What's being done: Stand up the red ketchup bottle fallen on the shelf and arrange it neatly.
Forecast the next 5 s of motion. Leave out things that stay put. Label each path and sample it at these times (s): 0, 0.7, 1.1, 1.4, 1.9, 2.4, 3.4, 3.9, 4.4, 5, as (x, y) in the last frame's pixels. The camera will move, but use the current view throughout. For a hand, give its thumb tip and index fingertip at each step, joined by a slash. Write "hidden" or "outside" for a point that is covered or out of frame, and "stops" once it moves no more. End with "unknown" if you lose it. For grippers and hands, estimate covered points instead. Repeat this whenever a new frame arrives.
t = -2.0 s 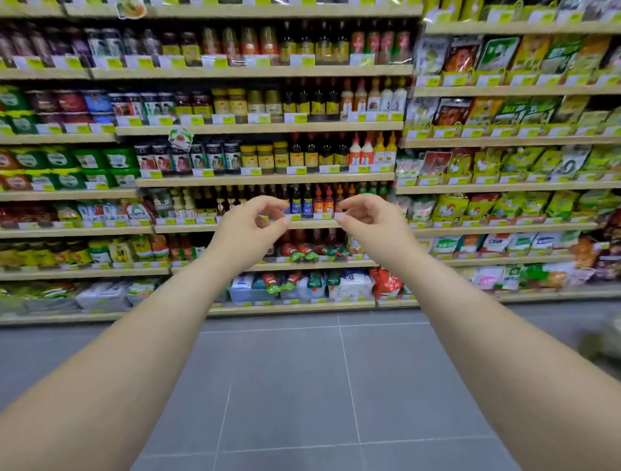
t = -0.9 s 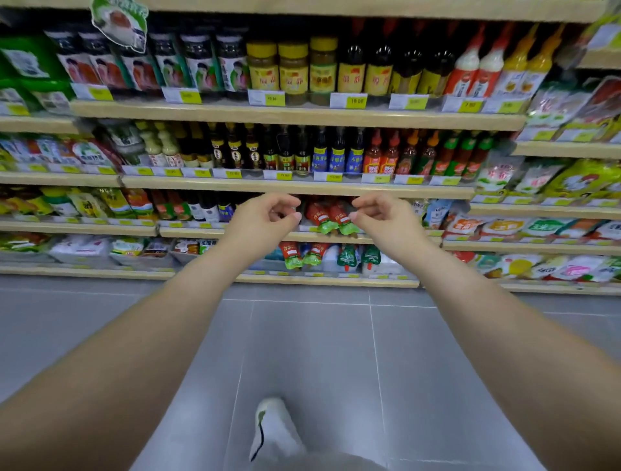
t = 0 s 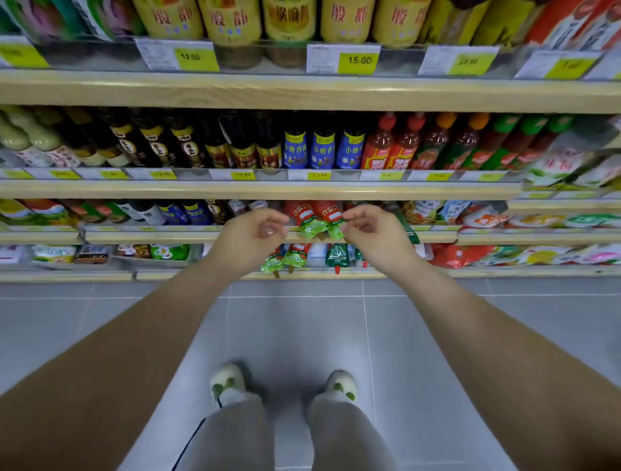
red ketchup pouch: (305, 217) (305, 217) (302, 220) (305, 214) (296, 203) (289, 196) stops
red ketchup pouch: (331, 216) (331, 216) (331, 216) (331, 216) (331, 216) (331, 216) (339, 223) (331, 209) (322, 199) (321, 198)
left hand: (286, 228)/(290, 220) (290, 239)/(295, 228) (305, 234)/(303, 212) (302, 218)/(301, 207) (289, 226)/(286, 211) (280, 231)/(276, 222) (333, 225)/(334, 212) (327, 210)/(325, 203) (311, 233)/(305, 220) (339, 242)/(337, 226)
right hand: (340, 224)/(341, 217) (316, 248)/(314, 227) (314, 231)/(317, 226) (310, 222)/(325, 207) (295, 217)/(307, 196) (290, 210)/(300, 187) (349, 234)/(343, 223) (324, 225)/(341, 206) (319, 213)/(333, 191) (384, 242)/(382, 220)

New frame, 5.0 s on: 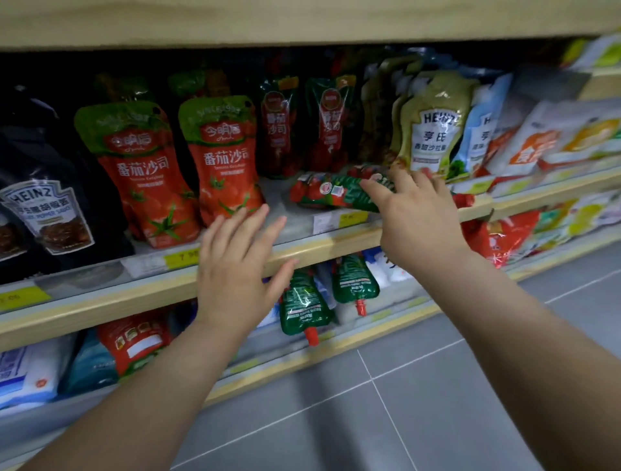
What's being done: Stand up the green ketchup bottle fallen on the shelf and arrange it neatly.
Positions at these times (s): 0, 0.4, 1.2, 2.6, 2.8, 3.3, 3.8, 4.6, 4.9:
green ketchup pouch: (340, 191) (355, 183) (318, 154) (292, 153) (292, 153) (292, 153) (292, 153) (288, 143) (290, 141)
green ketchup pouch: (374, 175) (374, 175) (374, 175) (390, 180) (385, 185) (377, 154) (354, 150) (350, 144) (356, 140)
left hand: (294, 253)/(279, 216) (352, 200)/(351, 159) (298, 204)/(279, 170) (391, 208)/(378, 160) (399, 190)/(394, 162) (375, 160)/(362, 155) (332, 230)/(318, 208) (311, 176)/(293, 119) (299, 180)/(294, 116)
right hand: (393, 221)/(370, 179) (392, 177)/(377, 149) (308, 193)/(334, 127) (437, 188)/(405, 175) (435, 166)/(409, 163) (370, 193)/(421, 123) (357, 179)/(395, 123) (353, 183)/(384, 108) (366, 178)/(392, 99)

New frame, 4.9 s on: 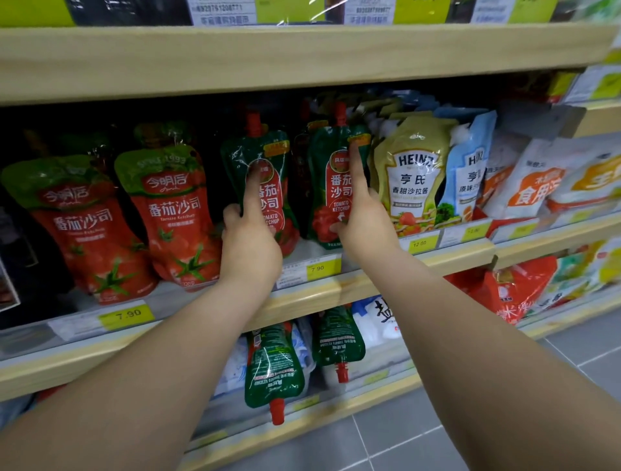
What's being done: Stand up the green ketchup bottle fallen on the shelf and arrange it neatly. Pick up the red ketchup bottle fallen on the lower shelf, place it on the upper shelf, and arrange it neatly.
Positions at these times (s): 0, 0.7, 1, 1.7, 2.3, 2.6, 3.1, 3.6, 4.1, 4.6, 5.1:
red ketchup pouch: (82, 225) (66, 215) (73, 215) (55, 219) (18, 295) (18, 295) (18, 295) (18, 295) hidden hidden hidden
red ketchup pouch: (175, 216) (176, 211) (177, 214) (192, 206) (195, 196) stops
green ketchup pouch: (262, 186) (283, 194) stops
green ketchup pouch: (338, 183) (350, 187) stops
red ketchup pouch: (176, 398) (176, 398) (176, 398) (176, 398) (168, 387) (150, 393) (160, 396) (125, 372) (48, 248) (86, 238) (83, 243)
left hand: (264, 228)/(252, 162) (152, 257)/(105, 203) (132, 259)/(70, 188) (128, 267)/(87, 215) (107, 452)/(121, 410) (130, 461)/(139, 397) (112, 400)/(126, 378) (51, 352)/(64, 322) (94, 346)/(66, 320) (90, 351)/(67, 315) (40, 450)/(56, 420)
right hand: (342, 223)/(359, 142) (192, 255)/(188, 175) (188, 253)/(155, 164) (191, 253)/(193, 193) (184, 447)/(165, 403) (178, 412)/(160, 402) (149, 427)/(181, 359) (137, 406)/(160, 359) (61, 300)/(91, 248) (94, 283)/(113, 253) (101, 442)/(98, 395)

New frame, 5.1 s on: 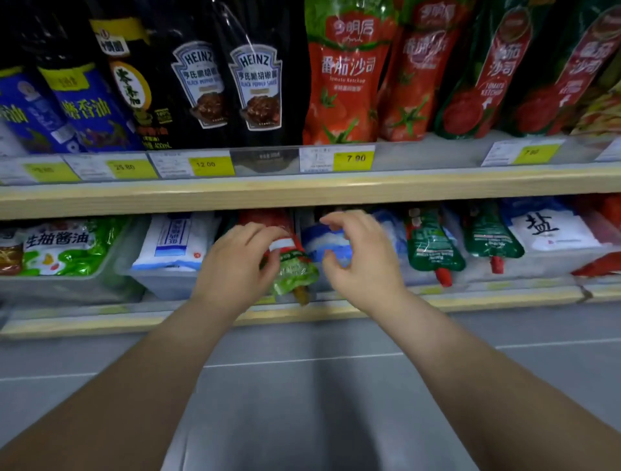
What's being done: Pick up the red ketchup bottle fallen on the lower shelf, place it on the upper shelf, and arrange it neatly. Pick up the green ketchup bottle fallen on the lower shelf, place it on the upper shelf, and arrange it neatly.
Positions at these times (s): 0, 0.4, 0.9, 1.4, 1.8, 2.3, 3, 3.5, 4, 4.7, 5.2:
red ketchup pouch: (279, 253) (271, 252) (311, 230) (400, 171) (507, 41) (429, 65) stops
green ketchup pouch: (431, 241) (431, 241) (431, 241) (431, 241) (431, 241) (431, 241) (437, 237) (450, 227) (499, 210) (558, 148) (593, 44)
left hand: (276, 251)/(283, 234) (254, 283)/(271, 245) (304, 227)/(296, 217) (347, 145)/(350, 131) (387, 146)/(373, 126) (382, 163)/(367, 141) (409, 211)/(427, 201) (414, 258)/(426, 220) (476, 203)/(471, 197) (503, 149)/(487, 116) (464, 168)/(451, 136)
right hand: (328, 254)/(323, 220) (295, 300)/(285, 275) (305, 264)/(329, 224) (349, 215)/(374, 183) (435, 108)/(472, 67) (402, 117)/(435, 84) (418, 258)/(441, 223) (465, 257)/(456, 240) (492, 217)/(531, 176) (521, 176)/(540, 161) (545, 78)/(596, 48)

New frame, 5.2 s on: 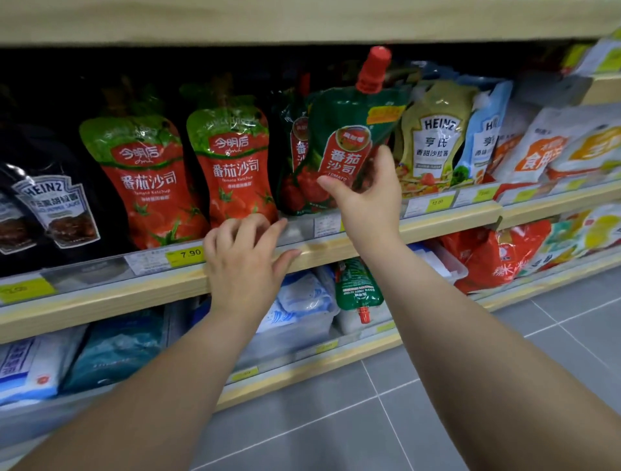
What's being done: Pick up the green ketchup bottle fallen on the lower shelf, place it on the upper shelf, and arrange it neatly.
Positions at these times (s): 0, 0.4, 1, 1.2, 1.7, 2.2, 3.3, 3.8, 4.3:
green ketchup pouch: (344, 151) (317, 159) (312, 164) (312, 164) (312, 164) (312, 164) (312, 164) (313, 155) (318, 154)
green ketchup pouch: (357, 285) (357, 285) (357, 285) (360, 280) (363, 271) (389, 275) (412, 143) (375, 148) (382, 150)
left hand: (294, 246)/(277, 221) (294, 247)/(278, 221) (356, 314)/(360, 284) (372, 337)/(368, 281) (366, 295)/(367, 275) (405, 248)/(404, 234) (337, 234)/(321, 212) (334, 197)/(291, 154) (337, 188)/(292, 143)
right hand: (320, 176)/(351, 151) (304, 193)/(328, 167) (384, 273)/(395, 256) (398, 298)/(407, 278) (393, 314)/(411, 276) (378, 287)/(389, 273) (388, 173)/(430, 139) (359, 183)/(388, 153) (368, 190)/(413, 117)

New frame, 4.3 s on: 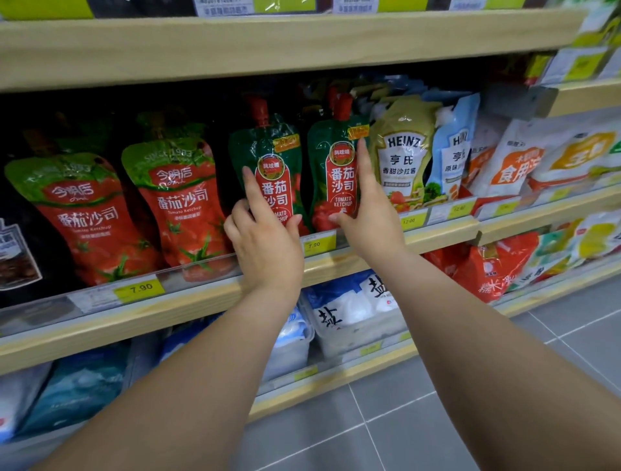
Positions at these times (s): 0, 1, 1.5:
red ketchup pouch: (82, 218) (107, 212) (111, 209)
red ketchup pouch: (182, 206) (190, 198) (195, 200)
green ketchup pouch: (272, 180) (256, 187) (256, 187)
green ketchup pouch: (339, 173) (312, 181) (312, 181)
left hand: (296, 213)/(242, 171) (145, 244)/(40, 197) (143, 243)/(35, 195)
right hand: (332, 212)/(368, 138) (177, 249)/(176, 166) (188, 247)/(190, 157)

